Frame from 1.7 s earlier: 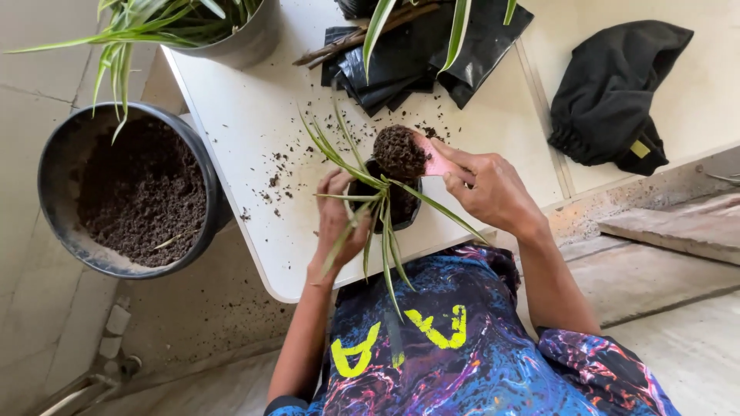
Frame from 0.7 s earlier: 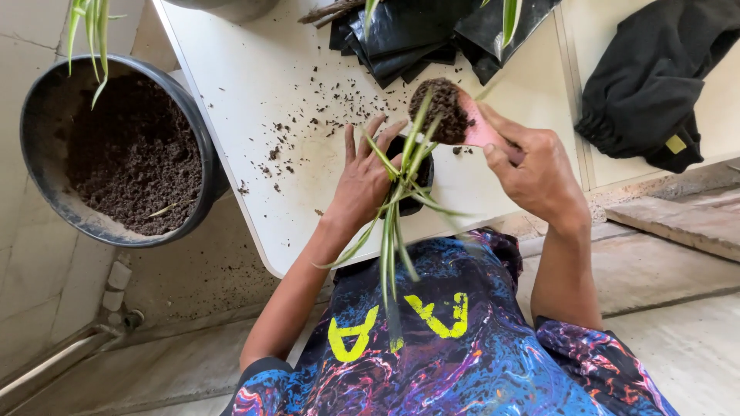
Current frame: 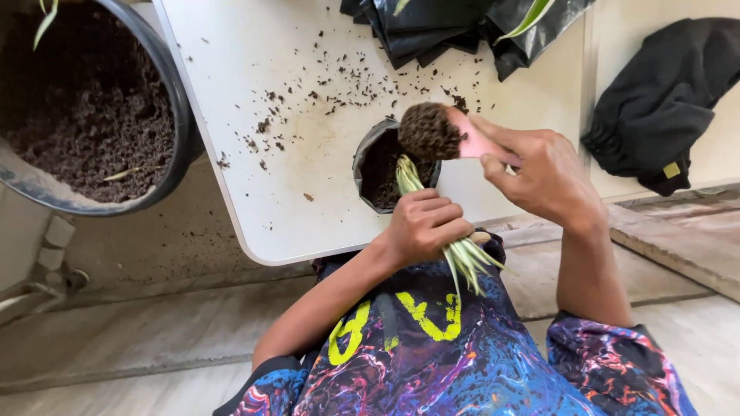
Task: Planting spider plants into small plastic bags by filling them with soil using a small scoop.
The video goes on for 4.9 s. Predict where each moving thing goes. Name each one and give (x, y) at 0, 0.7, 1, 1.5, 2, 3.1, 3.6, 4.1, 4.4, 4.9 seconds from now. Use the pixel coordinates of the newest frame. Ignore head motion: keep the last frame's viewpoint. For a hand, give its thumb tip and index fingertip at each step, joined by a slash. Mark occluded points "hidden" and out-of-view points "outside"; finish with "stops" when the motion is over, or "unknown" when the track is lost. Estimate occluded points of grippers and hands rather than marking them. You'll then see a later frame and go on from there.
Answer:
pink plastic scoop: (456, 135) (396, 155) (393, 163) (420, 141) (434, 169) (416, 157) (457, 155) (435, 188) (426, 204) (413, 197)
small spider plant: (425, 208) (428, 210) (427, 209) (411, 211) (389, 215) (389, 208) (387, 208) (382, 207) (414, 152) (399, 141)
left hand: (478, 237)/(462, 235) (488, 234)/(467, 231) (486, 239)/(462, 230) (465, 242)/(446, 234) (411, 236)/(409, 239) (409, 236)/(415, 240) (397, 222)/(409, 231) (393, 208)/(405, 222) (455, 146)/(440, 174) (439, 123)/(441, 157)
right hand: (485, 154)/(470, 122) (447, 141)/(421, 150) (456, 149)/(408, 153) (452, 154)/(437, 123) (467, 183)/(456, 160) (446, 170)/(449, 174) (481, 170)/(488, 168) (458, 200)/(465, 199) (448, 211)/(452, 208) (425, 202)/(426, 195)

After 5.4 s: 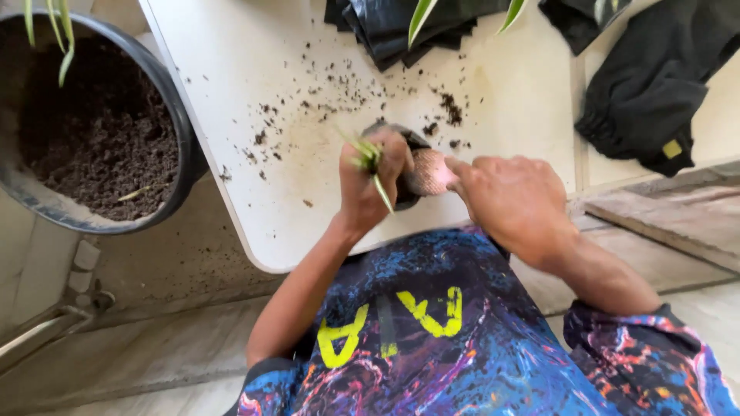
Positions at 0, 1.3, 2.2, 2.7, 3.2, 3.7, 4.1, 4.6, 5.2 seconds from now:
pink plastic scoop: (432, 172) (395, 139) (389, 167) (394, 158) (410, 151) (434, 159) (431, 153) (415, 161) (418, 168)
small spider plant: (370, 157) (416, 205) (413, 199) stops
small black plastic bag with soil: (395, 166) (395, 166) (397, 164) (400, 164) (408, 160) (416, 167) (413, 162) (411, 167) (407, 176)
left hand: (405, 136)/(409, 169) (479, 249)/(461, 248) (367, 203)/(353, 138) (380, 190)/(361, 140) (407, 191)/(371, 151) (399, 141)/(410, 125) (406, 123)/(411, 125) (384, 146)/(386, 135) (389, 140)/(395, 133)
right hand: (453, 180)/(458, 176) (421, 131)/(413, 128) (401, 178)/(413, 176) (416, 164)/(409, 164) (430, 168)/(427, 171) (447, 172)/(448, 178) (453, 171)/(445, 167) (443, 174)/(433, 176) (433, 182)/(438, 186)

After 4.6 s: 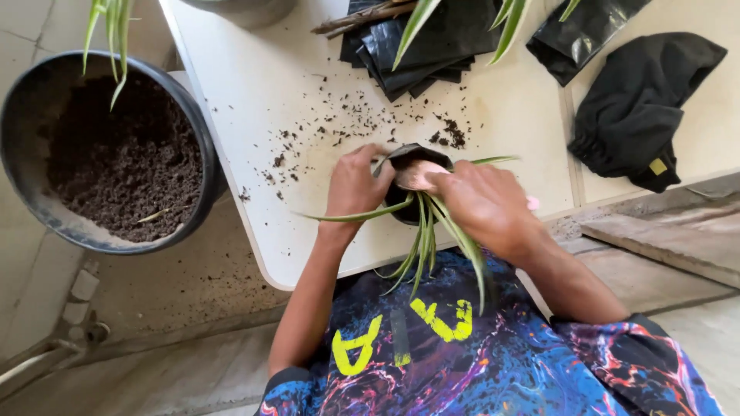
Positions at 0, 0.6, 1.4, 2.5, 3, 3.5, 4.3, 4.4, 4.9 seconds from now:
pink plastic scoop: (422, 176) (424, 183) (488, 158) (436, 177) (438, 191) (442, 182) (468, 173) (466, 180) (443, 178)
small spider plant: (423, 210) (423, 210) (426, 200) (392, 224) (395, 226) (397, 223) (411, 183) (412, 181) (404, 189)
small black plastic bag with soil: (416, 184) (412, 192) (421, 191) (419, 192) (424, 194) stops
left hand: (390, 165)/(392, 155) (395, 159)/(400, 153) (408, 202)/(421, 187) (411, 199)/(406, 207) (414, 193)/(413, 202) (417, 193)/(415, 204) (434, 174)/(426, 184) (437, 167)/(429, 182) (428, 172)/(410, 191)
right hand: (449, 185)/(439, 189) (439, 195)/(443, 200) (526, 190)/(501, 160) (460, 196)/(447, 194) (442, 215)/(442, 202) (447, 209)/(446, 201) (497, 184)/(479, 155) (493, 183)/(476, 166) (466, 166)/(443, 164)

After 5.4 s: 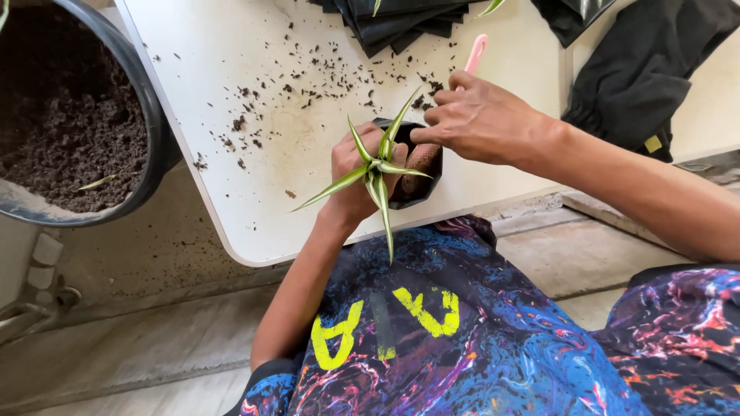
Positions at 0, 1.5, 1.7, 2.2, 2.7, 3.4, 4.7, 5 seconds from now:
pink plastic scoop: (425, 155) (441, 168) (436, 181) (422, 188) (411, 182) (442, 161) (468, 77) (495, 75)
small spider plant: (376, 165) (380, 173) (392, 159) (400, 142) (401, 147) (393, 152) (409, 171) (398, 172)
left hand: (403, 143)/(381, 166) (406, 146)/(401, 167) (424, 137)/(410, 154) (432, 126)/(413, 137) (435, 136)/(415, 143) (411, 147)/(407, 146) (412, 173)/(413, 157) (413, 161)/(397, 158)
right hand: (444, 134)/(433, 136) (449, 181)/(455, 184) (450, 204)/(451, 199) (438, 207)/(437, 214) (403, 184)/(403, 201) (452, 183)/(455, 180) (475, 122)/(476, 76) (497, 103)/(550, 48)

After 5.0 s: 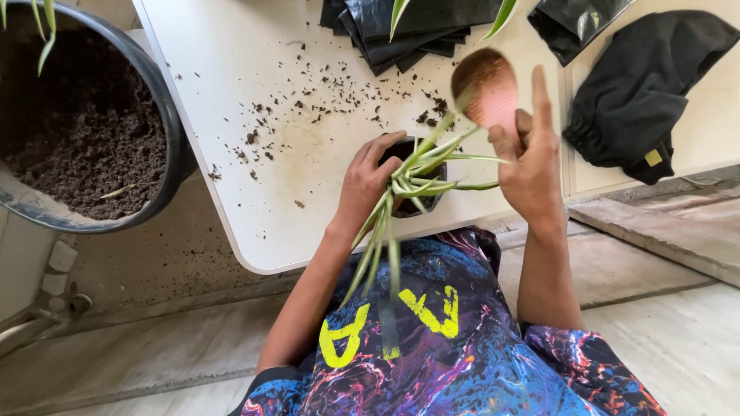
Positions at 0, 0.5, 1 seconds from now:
pink plastic scoop: (490, 95) (453, 115) (426, 120)
left hand: (415, 175)/(399, 172) (400, 165)/(397, 166) (405, 170)/(399, 155)
right hand: (492, 121)/(542, 70) (423, 148)/(485, 94) (444, 159)/(461, 93)

